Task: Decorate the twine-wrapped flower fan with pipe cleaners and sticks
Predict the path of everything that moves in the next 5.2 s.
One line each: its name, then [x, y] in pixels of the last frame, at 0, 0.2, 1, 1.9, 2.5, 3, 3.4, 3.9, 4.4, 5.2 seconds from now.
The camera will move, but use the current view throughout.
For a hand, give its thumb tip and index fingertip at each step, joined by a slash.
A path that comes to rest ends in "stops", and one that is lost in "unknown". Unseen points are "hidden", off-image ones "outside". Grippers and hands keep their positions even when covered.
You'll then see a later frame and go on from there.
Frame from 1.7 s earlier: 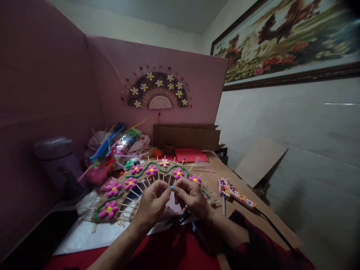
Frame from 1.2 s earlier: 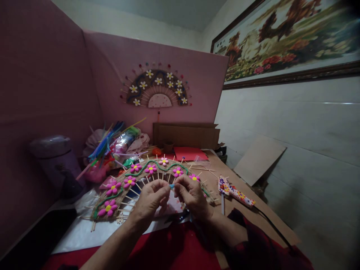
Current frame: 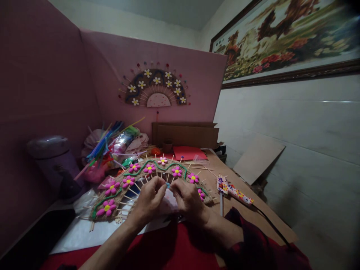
light blue pipe cleaner: [168, 186] [170, 189] [170, 185] [170, 188] [172, 196] [171, 199] [169, 198] [169, 188] stops
left hand: [169, 186]/[167, 190] [172, 189]/[168, 193] [168, 187]/[170, 184] [169, 190]/[168, 198] [172, 197]/[169, 208] [173, 198]/[169, 209] [168, 199]/[167, 207] [166, 191]/[165, 200] [167, 189]/[166, 198] [167, 189]/[167, 197]
right hand: [174, 189]/[171, 193] [175, 187]/[172, 191] [171, 186]/[170, 192] [172, 189]/[173, 194] [173, 198]/[176, 202] [172, 201]/[176, 203] [172, 198]/[174, 202] [171, 190]/[172, 195] stops

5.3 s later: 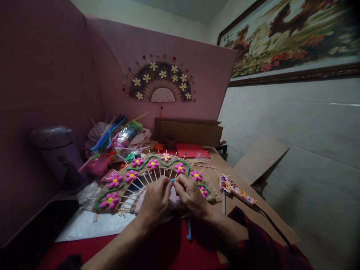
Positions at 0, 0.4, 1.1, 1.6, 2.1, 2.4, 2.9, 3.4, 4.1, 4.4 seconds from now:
light blue pipe cleaner: [173, 181] [172, 183] [172, 185] [187, 229] [171, 183] [173, 184] [175, 182] [172, 182] stops
right hand: [175, 182]/[177, 191] [173, 183]/[175, 191] [174, 186]/[177, 194] [174, 183]/[175, 192] [172, 182]/[174, 189] [174, 180]/[178, 187] [179, 174]/[179, 178] [174, 180]/[173, 183] [173, 183]/[175, 186] [173, 184]/[172, 187]

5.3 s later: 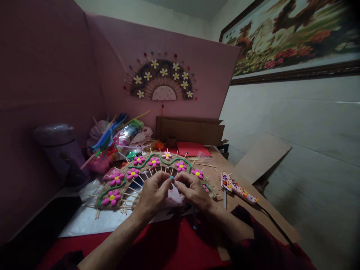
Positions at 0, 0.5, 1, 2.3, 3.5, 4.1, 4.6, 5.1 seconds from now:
light blue pipe cleaner: [172, 178] [173, 178] [171, 180] [173, 181] [174, 185] [183, 190] [176, 181] [176, 183]
left hand: [172, 179]/[172, 183] [173, 180]/[173, 181] [170, 178]/[170, 182] [174, 182]/[175, 182] [177, 185]/[175, 186] [172, 188]/[173, 190] [177, 183]/[177, 185] [174, 187]/[177, 189]

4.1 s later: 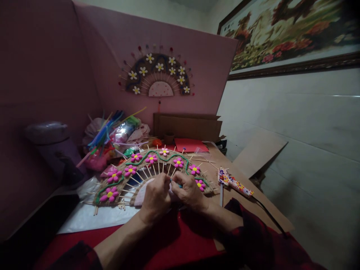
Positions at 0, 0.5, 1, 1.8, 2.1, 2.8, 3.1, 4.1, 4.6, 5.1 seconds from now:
light blue pipe cleaner: [179, 185] [173, 177] [172, 179] [173, 180] [174, 178] [182, 169] [179, 164] [186, 168] [186, 169] [183, 167]
gold-handled scissors: hidden hidden hidden hidden hidden hidden hidden hidden [202, 142] [213, 142]
left hand: [169, 184]/[170, 186] [173, 178]/[174, 181] [171, 182]/[174, 185] [175, 180]/[175, 179] [175, 177]/[172, 178] [167, 172]/[165, 174] [164, 169]/[162, 171] [171, 173]/[166, 175] [170, 173]/[167, 177] [167, 172]/[164, 174]
right hand: [173, 183]/[174, 187] [175, 178]/[177, 183] [174, 181]/[175, 186] [173, 178]/[176, 183] [177, 173]/[179, 180] [214, 152]/[211, 158] [206, 144]/[203, 149] [205, 142]/[207, 140] [202, 146]/[203, 144] [214, 140]/[216, 136]

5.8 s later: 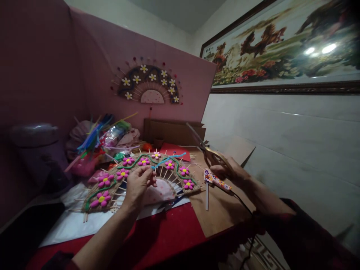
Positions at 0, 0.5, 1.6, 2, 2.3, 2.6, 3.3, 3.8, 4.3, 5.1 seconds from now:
light blue pipe cleaner: [169, 157] [162, 151] [172, 155] hidden hidden hidden [173, 188] stops
gold-handled scissors: [206, 149] [178, 194] [171, 186] [173, 187] [173, 188] [174, 188] [197, 153] [192, 156] [187, 157] [187, 157]
left hand: [156, 167]/[153, 169] [149, 166]/[146, 166] [161, 173]/[159, 173] [161, 173]/[159, 173] [161, 172]/[159, 172] [162, 173]/[160, 174] [160, 170]/[158, 173] [160, 170]/[159, 173] [161, 170]/[159, 173] [166, 177]/[164, 178]
right hand: [210, 166]/[205, 155] [181, 204]/[181, 198] [173, 193]/[169, 194] [174, 198]/[166, 195] [174, 199]/[166, 194] [176, 200]/[166, 193] [191, 164]/[196, 159] [193, 157]/[194, 155] [188, 149]/[187, 150] [168, 177]/[166, 180]

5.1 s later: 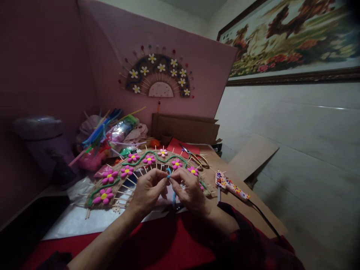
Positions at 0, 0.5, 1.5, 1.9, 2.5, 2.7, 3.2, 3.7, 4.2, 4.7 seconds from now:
left hand: [170, 179]/[168, 180] [170, 178]/[170, 178] [171, 184]/[172, 186] [172, 177]/[172, 179] [170, 175]/[169, 178] [170, 175]/[169, 181] [170, 176]/[167, 185] [171, 178]/[167, 188] [172, 177]/[168, 182] [170, 175]/[166, 181]
right hand: [172, 180]/[170, 182] [172, 178]/[170, 182] [179, 182]/[175, 184] [171, 177]/[174, 176] [172, 177]/[172, 177] [173, 179]/[172, 181] [171, 180]/[167, 178] [170, 182]/[169, 184] [174, 175]/[171, 176] [230, 189]/[227, 175]

